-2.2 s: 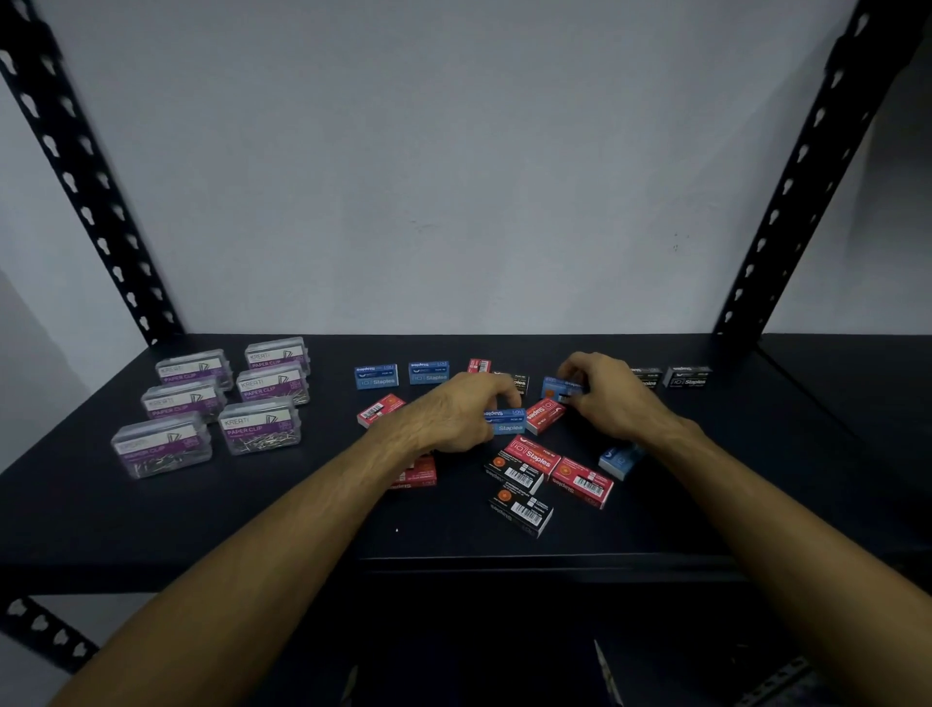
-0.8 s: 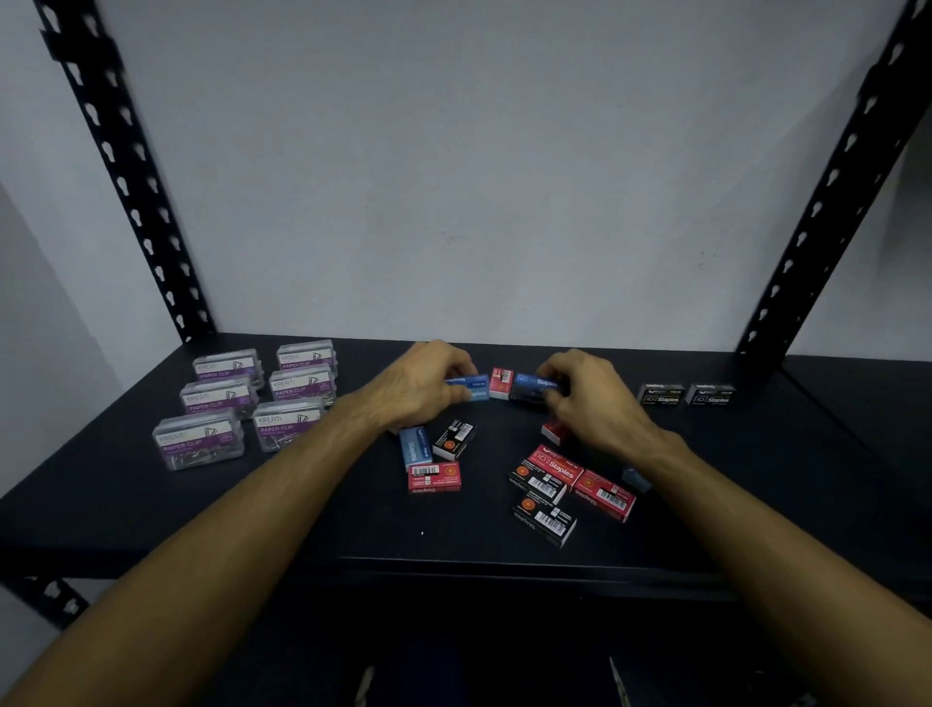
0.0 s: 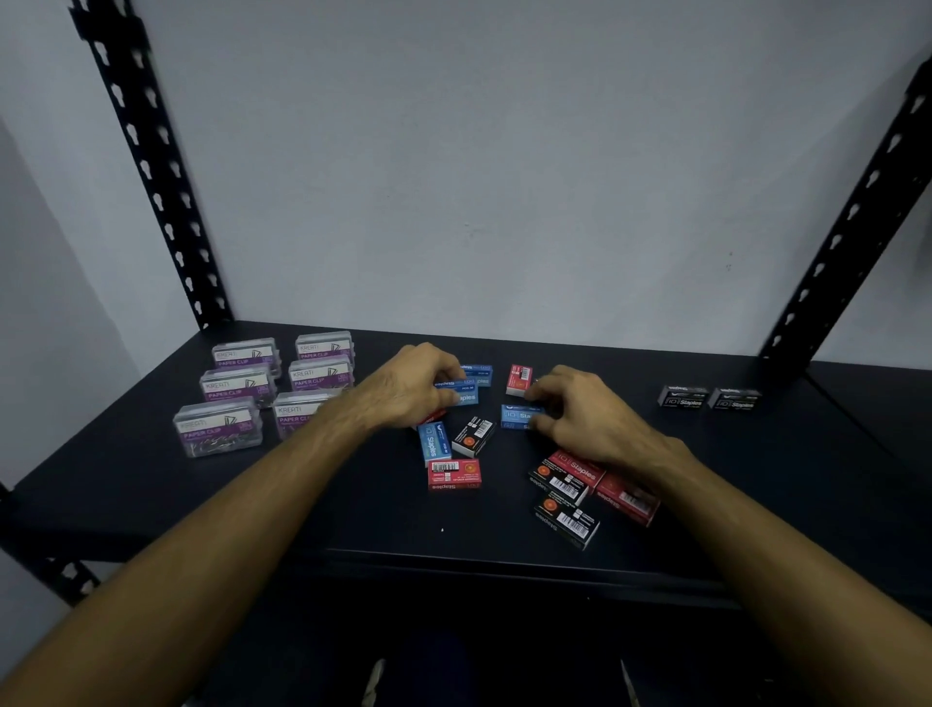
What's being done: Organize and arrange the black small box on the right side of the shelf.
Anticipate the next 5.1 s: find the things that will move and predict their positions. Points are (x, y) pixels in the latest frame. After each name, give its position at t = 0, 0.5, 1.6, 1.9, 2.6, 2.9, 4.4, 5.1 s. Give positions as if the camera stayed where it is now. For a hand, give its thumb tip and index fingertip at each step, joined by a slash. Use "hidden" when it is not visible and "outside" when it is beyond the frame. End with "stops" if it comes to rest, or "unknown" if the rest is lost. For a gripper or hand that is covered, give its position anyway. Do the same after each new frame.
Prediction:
blue staple box: (457, 392) (441, 386) (427, 396) (423, 394) stops
blue staple box: (521, 417) (524, 417) (482, 395) stops
black staple box: (473, 436) (473, 436) (473, 436) (473, 436) (473, 436) (473, 436) (495, 432) (501, 424)
left hand: (462, 391)/(463, 376) (444, 386)/(449, 369) (422, 395)/(432, 379) (416, 392)/(425, 377) (421, 393)/(426, 377) (424, 383)/(422, 367) (500, 445)/(506, 404) (506, 432)/(505, 417)
right hand: (530, 416)/(525, 396) (533, 427)/(529, 406) (491, 392)/(484, 382) (489, 394)/(481, 383) (488, 392)/(479, 372) (536, 360)/(522, 352) (560, 396)/(554, 384) (572, 389)/(562, 379)

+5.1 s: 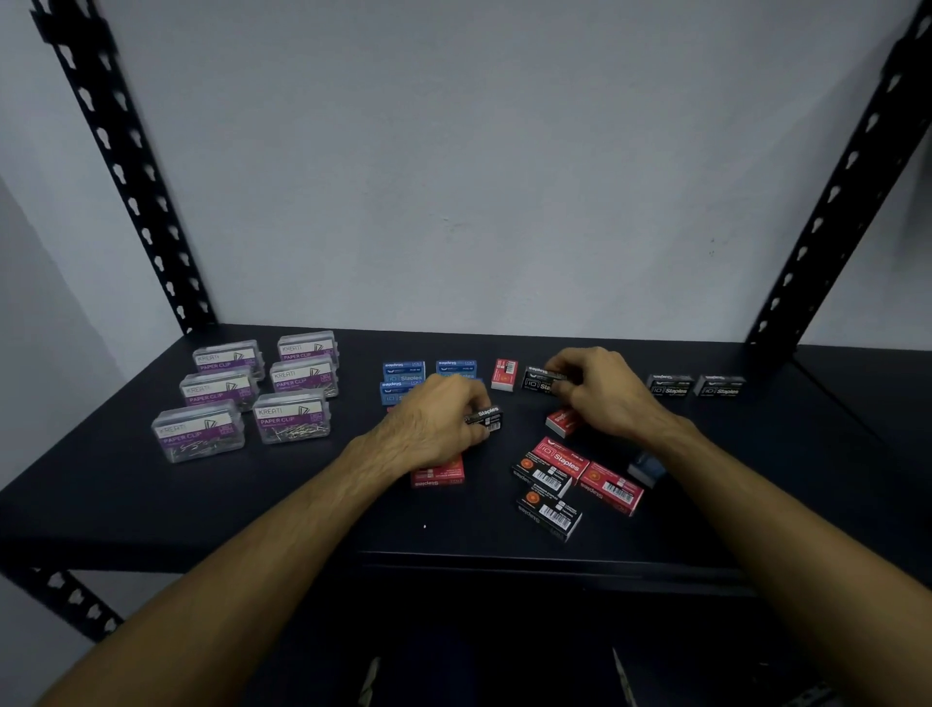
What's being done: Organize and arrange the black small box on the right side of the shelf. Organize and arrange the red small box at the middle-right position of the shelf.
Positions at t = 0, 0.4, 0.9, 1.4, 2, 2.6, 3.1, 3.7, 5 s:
black staple box: (485, 418) (565, 396) (662, 413) (671, 421) (667, 417) (692, 408) (696, 407) hidden (694, 405)
black staple box: (542, 380) (635, 383) (740, 421) (743, 423) (745, 422) (741, 405) stops
red staple box: (504, 375) (504, 375) (504, 375) (504, 375) (504, 375) (504, 375) (504, 375) hidden (524, 375)
red staple box: (562, 421) (562, 421) (562, 421) (562, 421) (562, 421) (562, 421) (562, 421) (562, 421) (581, 423)
left hand: (489, 427)/(488, 411) (568, 401)/(571, 391) (663, 421)/(661, 412) (672, 427)/(673, 412) (666, 434)/(670, 404) (681, 411)/(687, 402) (685, 403)/(680, 372) (541, 368)/(531, 344) (508, 361)/(529, 359)
right hand: (555, 381)/(546, 372) (648, 387)/(637, 378) (753, 423)/(736, 414) (753, 425)/(740, 414) (754, 423)/(740, 410) (755, 407)/(738, 390) (754, 413)/(741, 380) (619, 387)/(609, 360) (578, 428)/(567, 404)

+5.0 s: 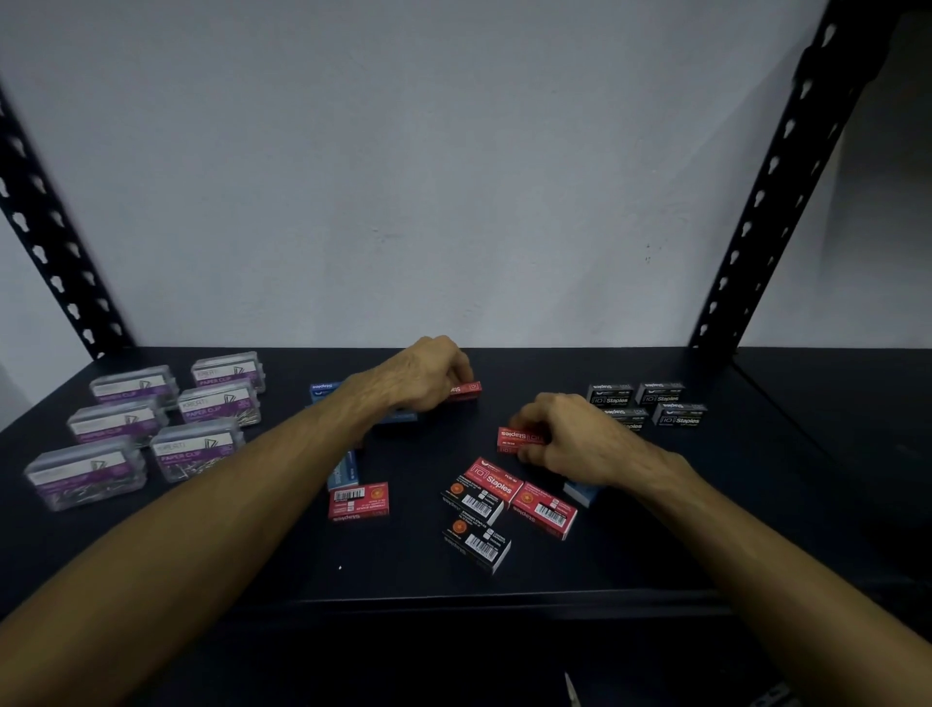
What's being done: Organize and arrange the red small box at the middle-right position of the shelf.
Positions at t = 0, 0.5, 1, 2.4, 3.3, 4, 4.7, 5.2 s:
red staple box: (518, 440) (516, 439) (521, 445) (517, 406) stops
red staple box: (494, 480) (494, 480) (494, 480) (494, 480) (494, 480) (493, 476) (478, 458) (480, 460)
red staple box: (545, 509) (545, 509) (545, 509) (545, 509) (545, 509) (532, 503) (536, 486) (535, 486)
left hand: (444, 377)/(468, 374) (458, 384)/(470, 372) (459, 392)/(472, 383) (461, 398)/(471, 388) (478, 381)/(485, 357) (500, 486)/(495, 464) (472, 463)/(484, 446) (479, 464)/(488, 450)
right hand: (514, 447)/(505, 420) (515, 441)/(515, 419) (520, 456)/(531, 441) (528, 405)/(523, 404) (518, 393)/(515, 367) (521, 522)/(528, 488) (544, 477)/(529, 470) (537, 493)/(533, 477)

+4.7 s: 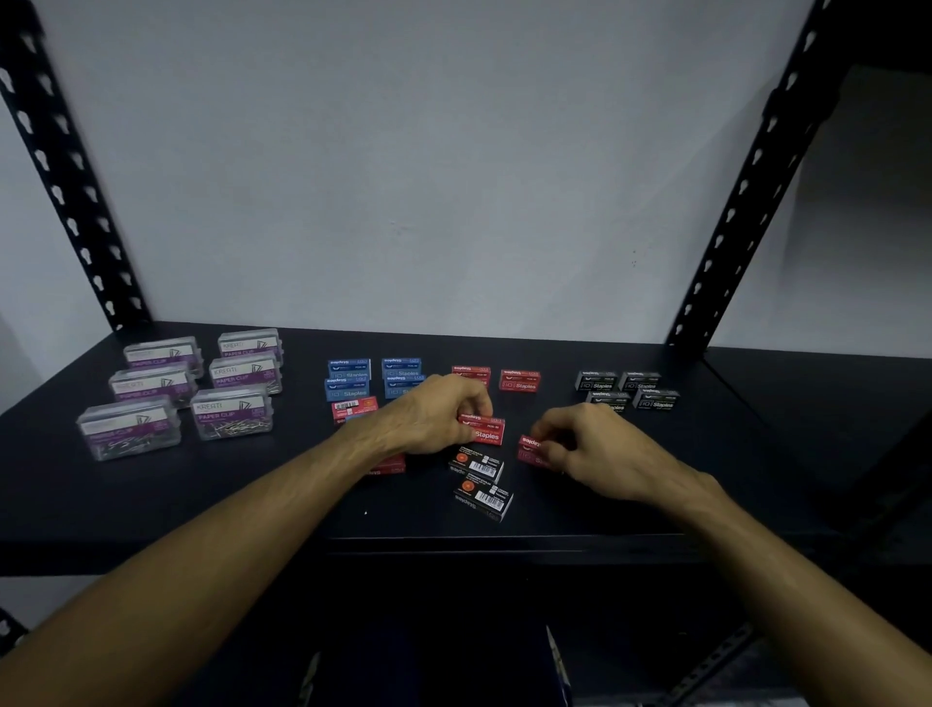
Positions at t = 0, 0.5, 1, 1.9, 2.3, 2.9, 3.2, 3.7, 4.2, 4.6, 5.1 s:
red staple box: (482, 429) (484, 431) (473, 395) stops
red staple box: (534, 452) (533, 452) (523, 400) stops
left hand: (478, 432)/(489, 418) (484, 433)/(492, 422) (469, 394)/(474, 386) (464, 391)/(474, 386) (467, 382)/(464, 359) (390, 382)/(392, 367) (349, 406)/(354, 388) (347, 414)/(353, 401) (338, 398)/(361, 395) (341, 389)/(357, 396) (343, 393)/(360, 388)
right hand: (543, 443)/(529, 438) (536, 457)/(532, 443) (534, 396)/(524, 389) (528, 392)/(519, 386) (532, 389)/(529, 374) (453, 415)/(450, 403) (385, 461)/(381, 435) (389, 478)/(384, 455) (399, 478)/(389, 455) (407, 443)/(394, 436) (406, 447)/(394, 429)

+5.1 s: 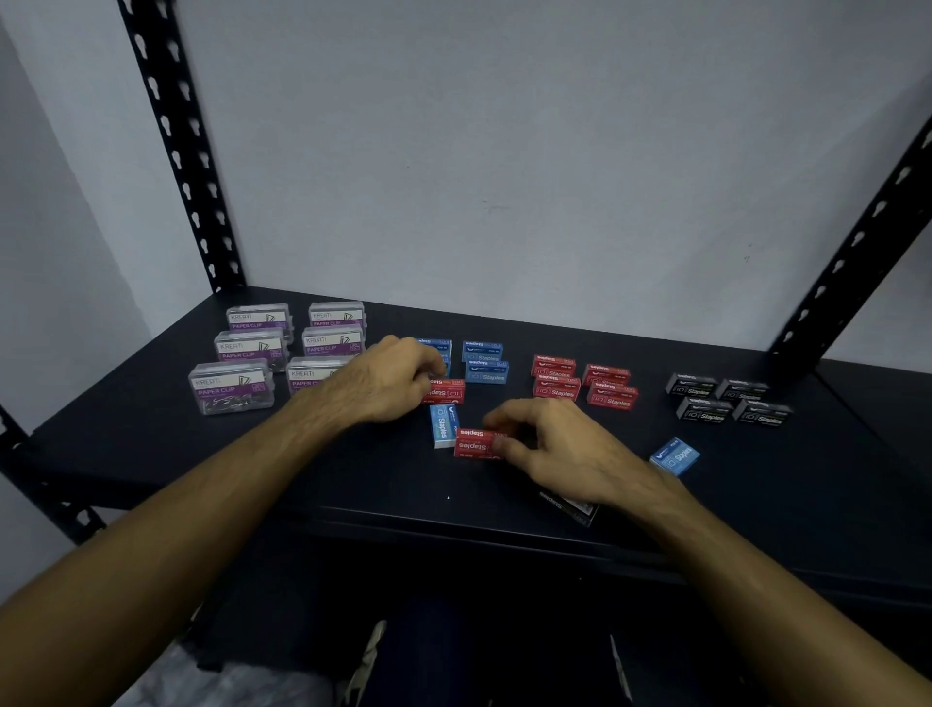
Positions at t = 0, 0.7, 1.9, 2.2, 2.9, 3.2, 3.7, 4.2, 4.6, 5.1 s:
red staple box: (443, 391) (470, 379) (519, 411) (512, 413) (556, 406) stops
red staple box: (478, 443) (517, 417) (586, 419) (587, 426) (609, 416) (610, 416) (626, 420) stops
black staple box: (560, 463) (560, 463) (560, 463) (560, 463) (560, 463) (560, 463) (560, 463) (570, 453) stops
black staple box: (571, 506) (571, 506) (571, 506) (571, 506) (571, 506) (571, 506) (571, 506) (574, 498) (579, 479) (587, 479)
left hand: (427, 373)/(443, 369) (465, 388)/(473, 373) (522, 422)/(527, 400) (518, 420)/(525, 398) (560, 412)/(567, 395) (559, 410)/(566, 391) (552, 433)/(564, 410) (559, 451)/(568, 439) (556, 422)/(566, 420) (566, 432)/(573, 419)
right hand: (492, 436)/(479, 415) (522, 422)/(520, 415) (587, 433)/(582, 425) (589, 429)/(582, 416) (619, 412)/(611, 398) (621, 414)/(613, 395) (607, 436)/(608, 426) (574, 521)/(588, 498) (601, 479)/(594, 484) (606, 469)/(597, 465)

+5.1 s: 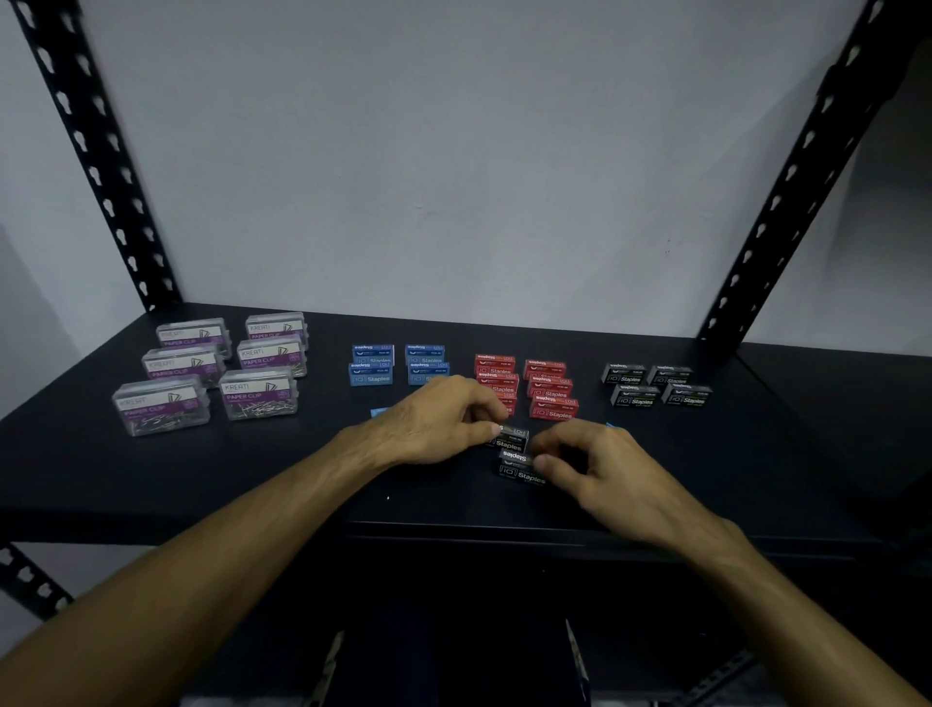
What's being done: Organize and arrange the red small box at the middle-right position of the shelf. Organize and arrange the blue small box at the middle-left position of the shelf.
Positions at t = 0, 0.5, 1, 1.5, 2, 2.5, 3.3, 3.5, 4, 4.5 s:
black staple box: (510, 439) (492, 437) (541, 403) (645, 395) (655, 419) stops
black staple box: (521, 468) (523, 467) (602, 420) (700, 405) (699, 419) (698, 419) (707, 421) stops
blue staple box: (379, 413) (379, 413) (379, 413) (379, 413) (379, 413) (379, 413) (379, 413) (387, 416) (407, 424) (411, 412)
blue staple box: (607, 444) (607, 444) (607, 444) (607, 444) (607, 444) (607, 444) (605, 445) (596, 452) (551, 464) (548, 447)
left hand: (501, 426)/(509, 413) (492, 438)/(500, 431) (540, 405)/(546, 397) (634, 394)/(639, 386) (646, 412)/(647, 407) (649, 410)/(648, 389) (472, 395)/(469, 375) (430, 420)/(412, 386) (408, 440)/(424, 412) (398, 400)/(416, 386)
right hand: (536, 457)/(530, 454) (522, 470)/(520, 461) (611, 425)/(605, 419) (721, 408)/(705, 405) (715, 419)/(697, 416) (715, 421)/(701, 409) (620, 439)/(581, 419) (620, 453)/(571, 427) (546, 472)/(538, 443) (553, 434)/(537, 439)

